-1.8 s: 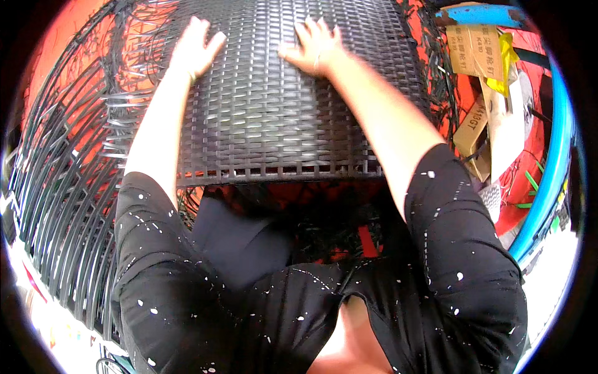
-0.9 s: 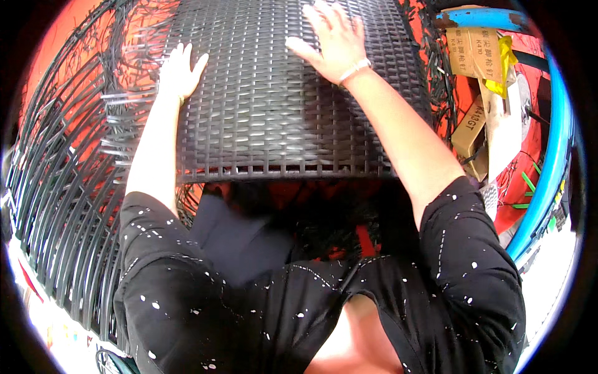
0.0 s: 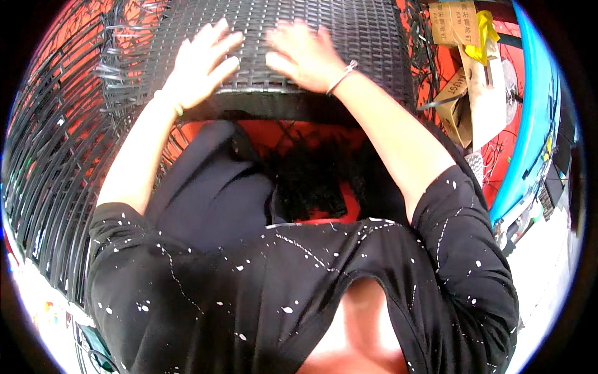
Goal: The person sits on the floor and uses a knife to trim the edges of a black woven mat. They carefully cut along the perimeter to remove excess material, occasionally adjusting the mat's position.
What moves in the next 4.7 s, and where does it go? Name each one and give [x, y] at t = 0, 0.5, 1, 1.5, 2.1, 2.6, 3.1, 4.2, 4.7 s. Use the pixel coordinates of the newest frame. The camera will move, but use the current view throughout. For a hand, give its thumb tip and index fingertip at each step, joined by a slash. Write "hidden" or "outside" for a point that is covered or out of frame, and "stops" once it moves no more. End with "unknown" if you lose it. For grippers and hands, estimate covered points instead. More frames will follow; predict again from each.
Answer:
black woven rattan mat panel: [276, 33] [288, 58] [277, 43] [300, 25] [373, 160] [373, 160] [348, 40] [363, 51] [329, 53]
long black rattan strip: hidden hidden hidden hidden hidden hidden [391, 103] [383, 92] [390, 95]
left hand: [233, 83]/[238, 58] [231, 105]/[230, 69] [189, 3]/outside [196, 42]/[188, 21] [173, 181]/[175, 174] [194, 116]/[190, 86] [302, 99]/[332, 68] [328, 90]/[340, 54] [334, 90]/[343, 55]
right hand: [269, 64]/[270, 34] [278, 117]/[278, 65] outside [335, 44]/[351, 20] [444, 125]/[446, 111] [454, 134]/[452, 121] [396, 117]/[407, 103] [391, 100]/[399, 93] [401, 102]/[411, 96]

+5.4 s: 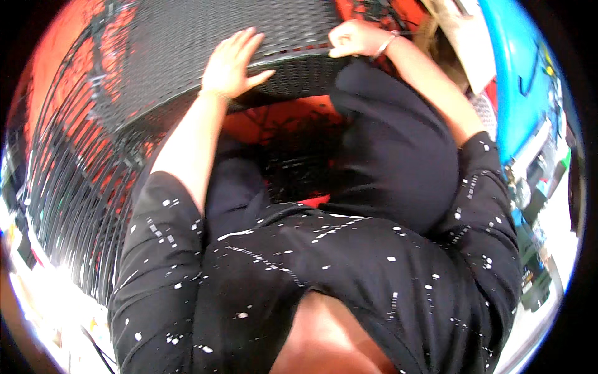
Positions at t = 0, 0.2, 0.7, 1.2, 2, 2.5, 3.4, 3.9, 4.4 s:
black woven rattan mat panel: [220, 33] [231, 29] [229, 23] [230, 22] [227, 23] [225, 24] [214, 36] [233, 16] [227, 15]
long black rattan strip: [322, 49] [345, 45] [345, 42] [332, 39] [360, 35] [370, 35] [374, 42] [323, 44] [385, 46]
right hand: [334, 55]/[349, 47] [349, 49]/[360, 49] [346, 43]/[358, 51] [336, 37]/[357, 34] [351, 20]/[368, 24] [385, 36]/[393, 45] [386, 36]/[402, 41] [328, 46]/[342, 38] [417, 51]/[420, 63]

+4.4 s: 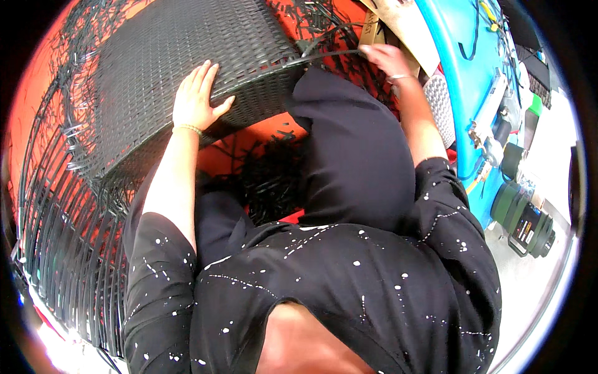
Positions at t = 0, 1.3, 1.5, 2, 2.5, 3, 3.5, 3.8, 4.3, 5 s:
black woven rattan mat panel: [182, 56] [188, 54] [194, 51] [188, 75] [188, 75] [194, 64] [197, 58] [194, 63] [200, 60] [202, 61]
long black rattan strip: [332, 53] [402, 86] [389, 78] [292, 39] [286, 33] [293, 43] [303, 55] [309, 57] [306, 55] [297, 56]
left hand: [230, 95]/[216, 63] [231, 94]/[218, 64] [231, 91]/[216, 64] [240, 10]/[277, 30] [286, 24]/[298, 42] [284, 70]/[276, 50] [279, 79]/[278, 55] stops
right hand: [362, 51]/[367, 61] [420, 56]/[415, 58] [414, 52]/[405, 52] [374, 63]/[368, 65] [293, 38]/[281, 36] [312, 47]/[309, 47] [321, 55]/[324, 54] [325, 53]/[330, 55] [323, 49]/[331, 49] [306, 56]/[300, 54]

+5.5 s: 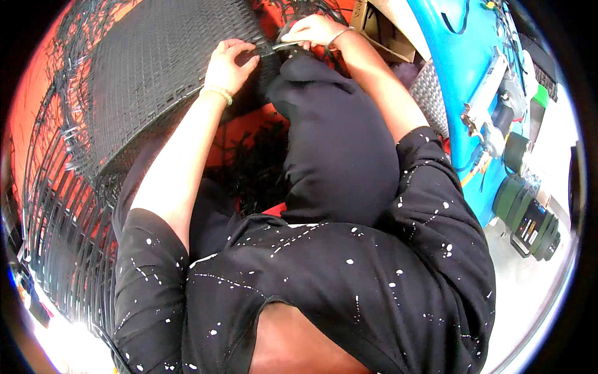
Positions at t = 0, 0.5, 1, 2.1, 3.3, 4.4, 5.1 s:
long black rattan strip: [278, 46] [283, 45] [206, 20] [173, 90] [192, 34] [211, 87] [208, 92]
left hand: [257, 59]/[253, 46] [257, 52]/[249, 53] [120, 17]/[138, 4] [244, 58]/[241, 43] [261, 41]/[257, 44] [146, 83]/[155, 81] [131, 41]/[148, 50]
right hand: [287, 41]/[290, 42] [289, 36]/[290, 35] [266, 24]/[259, 18] [289, 48]/[283, 39] [219, 37]/[220, 42] [278, 50]/[280, 45] [196, 17]/[211, 29]

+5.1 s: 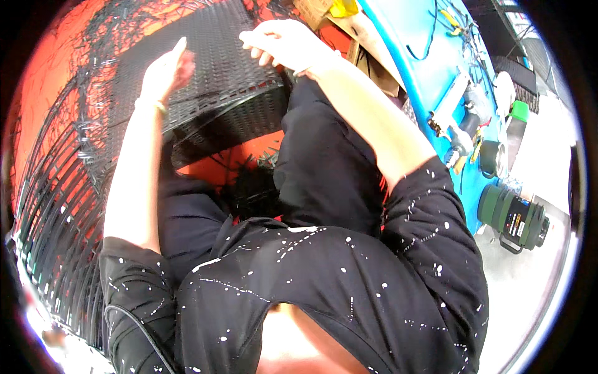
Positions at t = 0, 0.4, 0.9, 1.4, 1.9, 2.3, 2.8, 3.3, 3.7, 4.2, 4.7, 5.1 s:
left hand: [181, 46]/[190, 59] [191, 98]/[184, 54] [183, 83]/[188, 58] [199, 88]/[198, 58] [170, 83]/[182, 74] [175, 91]/[188, 78] [183, 84]/[198, 67] [163, 82]/[202, 56] [191, 87]/[217, 76] [201, 86]/[221, 75] [154, 74]/[178, 73] [154, 67]/[178, 66]
right hand: [244, 39]/[249, 51] [160, 52]/[175, 92] [174, 51]/[172, 85] [186, 49]/[183, 89] [165, 86]/[167, 102] [161, 84]/[171, 107] [170, 77]/[181, 97] [367, 4]/[340, 13] [496, 123]/[499, 125] [483, 126]/[485, 124] [488, 127]/[489, 129] [489, 127]/[491, 134]

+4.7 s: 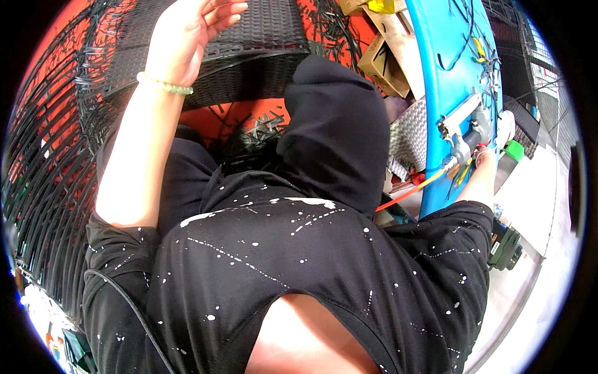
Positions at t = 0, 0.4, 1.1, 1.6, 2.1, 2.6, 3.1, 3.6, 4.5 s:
long black rattan strip: [243, 58] [243, 58] [243, 58] [243, 58] [243, 58] [225, 45] [174, 18] [51, 152] [157, 51]
knife-like steel scissors: hidden hidden [522, 133] outside [72, 74] [74, 73] [74, 78] [141, 57] outside
left hand: outside outside [329, 74]/[334, 50] [269, 14]/[272, 4] [70, 79]/[91, 59] [73, 75]/[93, 57] [83, 68]/[104, 54] [129, 85]/[175, 75] [180, 17]/[218, 6]
right hand: [479, 144]/[480, 147] [480, 145]/[480, 151] [526, 131]/[523, 135] outside [273, 37]/[276, 26] [297, 47]/[297, 38] outside [195, 78]/[188, 72] [286, 18]/[273, 8]

